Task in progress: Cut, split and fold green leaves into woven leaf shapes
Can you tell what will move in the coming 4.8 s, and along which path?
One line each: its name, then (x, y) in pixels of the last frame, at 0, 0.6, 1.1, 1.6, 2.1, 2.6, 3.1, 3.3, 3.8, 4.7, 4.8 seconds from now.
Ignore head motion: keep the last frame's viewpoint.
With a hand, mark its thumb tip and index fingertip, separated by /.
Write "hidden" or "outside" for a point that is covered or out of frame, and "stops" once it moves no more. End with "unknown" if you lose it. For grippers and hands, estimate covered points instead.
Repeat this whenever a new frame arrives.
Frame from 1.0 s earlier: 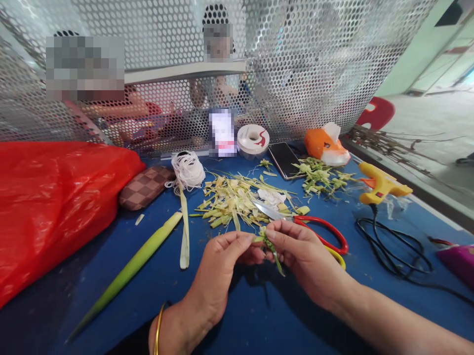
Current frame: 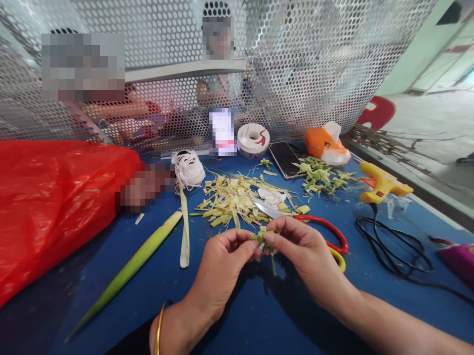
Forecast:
small woven green leaf shape: (264, 241) (265, 241) (263, 246) (265, 239) (264, 240) (264, 241) (262, 238) (260, 236) (259, 237) (251, 240) (250, 240)
left hand: (262, 242)/(262, 244) (253, 231)/(260, 243) (261, 241)/(263, 248) (250, 227)/(259, 242) (256, 232)/(257, 238) (263, 239)/(261, 242) (262, 237)/(260, 239) (259, 233)/(259, 240) (261, 235)/(259, 241) (261, 243)/(259, 244) (260, 245)/(258, 247)
right hand: (264, 233)/(268, 235) (266, 230)/(267, 234) (263, 236)/(266, 242) (265, 231)/(269, 234) (263, 231)/(268, 235) (264, 232)/(267, 233) (263, 235)/(267, 239) (269, 232)/(272, 228) (270, 235)/(273, 242) (263, 240)/(263, 246) (263, 241)/(264, 249)

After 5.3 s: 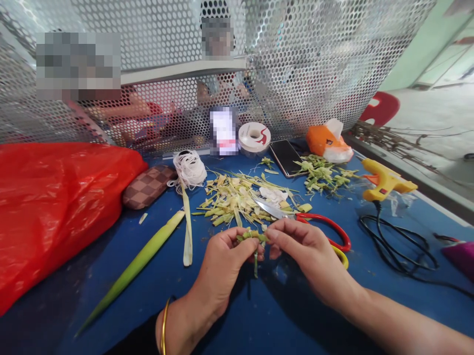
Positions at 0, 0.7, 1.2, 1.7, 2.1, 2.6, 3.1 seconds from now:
small woven green leaf shape: (253, 238) (246, 233) (239, 226) (227, 218) stops
scissors with red and yellow handles: (298, 219) (298, 219) (298, 223) (316, 231) (305, 243) (299, 249) (298, 251)
left hand: (263, 239)/(261, 245) (255, 233)/(254, 239) (245, 226)/(245, 234) (235, 217)/(234, 219) (230, 214)/(229, 217) (232, 217)/(234, 221) (230, 216)/(232, 220)
right hand: (265, 228)/(267, 243) (280, 220)/(280, 231) (333, 245)/(301, 212) (316, 250)/(300, 211) (308, 271)/(293, 229) (305, 268)/(289, 232) (304, 273)/(287, 234)

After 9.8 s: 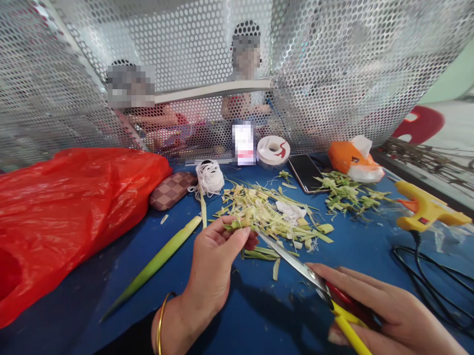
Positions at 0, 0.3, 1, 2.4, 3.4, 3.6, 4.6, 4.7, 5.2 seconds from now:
small woven green leaf shape: (240, 226) (240, 226) (241, 227) (249, 236) (274, 262) (274, 265) (274, 261) (275, 259) (282, 258)
scissors with red and yellow handles: (326, 290) (324, 289) (324, 289) (309, 276) (313, 284) stops
left hand: (250, 229)/(242, 225) (252, 228)/(246, 229) (252, 230)/(248, 230) (259, 236)/(258, 241) (291, 273)/(287, 274) (294, 275)/(291, 280) (281, 249)/(283, 264) (280, 250)/(285, 262) (296, 274)/(294, 258)
right hand: (325, 317)/(303, 269) (324, 319)/(304, 269) (328, 317)/(305, 269) (325, 289)/(310, 269) (295, 279)/(296, 284) (295, 282)/(297, 287) (320, 246)/(316, 248) (314, 253)/(310, 257) (301, 264)/(301, 274)

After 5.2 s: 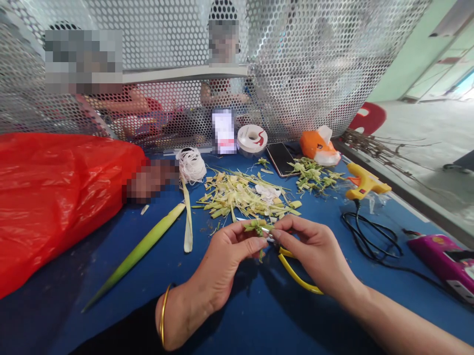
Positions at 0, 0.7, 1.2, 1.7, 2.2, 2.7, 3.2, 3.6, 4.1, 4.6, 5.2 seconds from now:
small woven green leaf shape: (258, 228) (265, 233) (267, 241) (261, 230) (260, 233) (256, 235) (253, 234) (237, 218) (217, 199) stops
left hand: (269, 237)/(268, 227) (274, 244)/(267, 239) (264, 236)/(268, 250) (273, 238)/(267, 234) (267, 234)/(266, 235) (263, 235)/(263, 238) (260, 233)/(259, 236) (242, 217)/(235, 223) (221, 202)/(214, 208) (223, 204)/(217, 209) (224, 204)/(220, 210)
right hand: (273, 230)/(273, 238) (268, 234)/(270, 235) (268, 236)/(270, 242) (277, 222)/(270, 231) (268, 236)/(271, 242) (270, 234)/(267, 239) (271, 236)/(269, 246) (302, 257)/(278, 230) (286, 249)/(270, 224) (279, 265)/(271, 228) (281, 261)/(271, 225)

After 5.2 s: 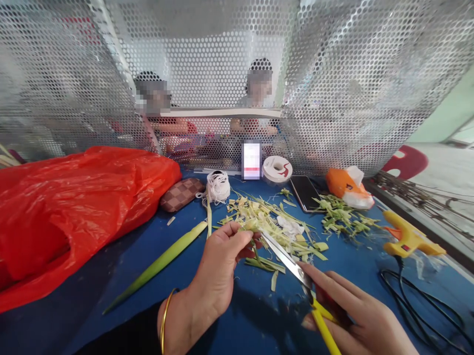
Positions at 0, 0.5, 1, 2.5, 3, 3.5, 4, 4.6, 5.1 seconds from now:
small woven green leaf shape: (250, 228) (251, 227) (251, 227) (260, 288) (272, 281) (266, 278) (268, 277) (271, 286) (271, 284)
scissors with red and yellow handles: (308, 284) (309, 285) (307, 285) (335, 308) stops
left hand: (255, 233)/(250, 237) (254, 232)/(250, 236) (254, 232)/(250, 235) (263, 286)/(261, 286) (278, 296)/(267, 277) (277, 293)/(272, 278) (282, 294)/(259, 276) (267, 279)/(268, 287) (270, 280)/(267, 284)
right hand: (309, 311)/(298, 265) (306, 313)/(297, 267) (307, 315)/(298, 270) (267, 286)/(262, 277) (276, 272)/(274, 280) (275, 275)/(275, 286) (270, 281)/(272, 284) (275, 279)/(274, 287) (273, 278)/(274, 284)

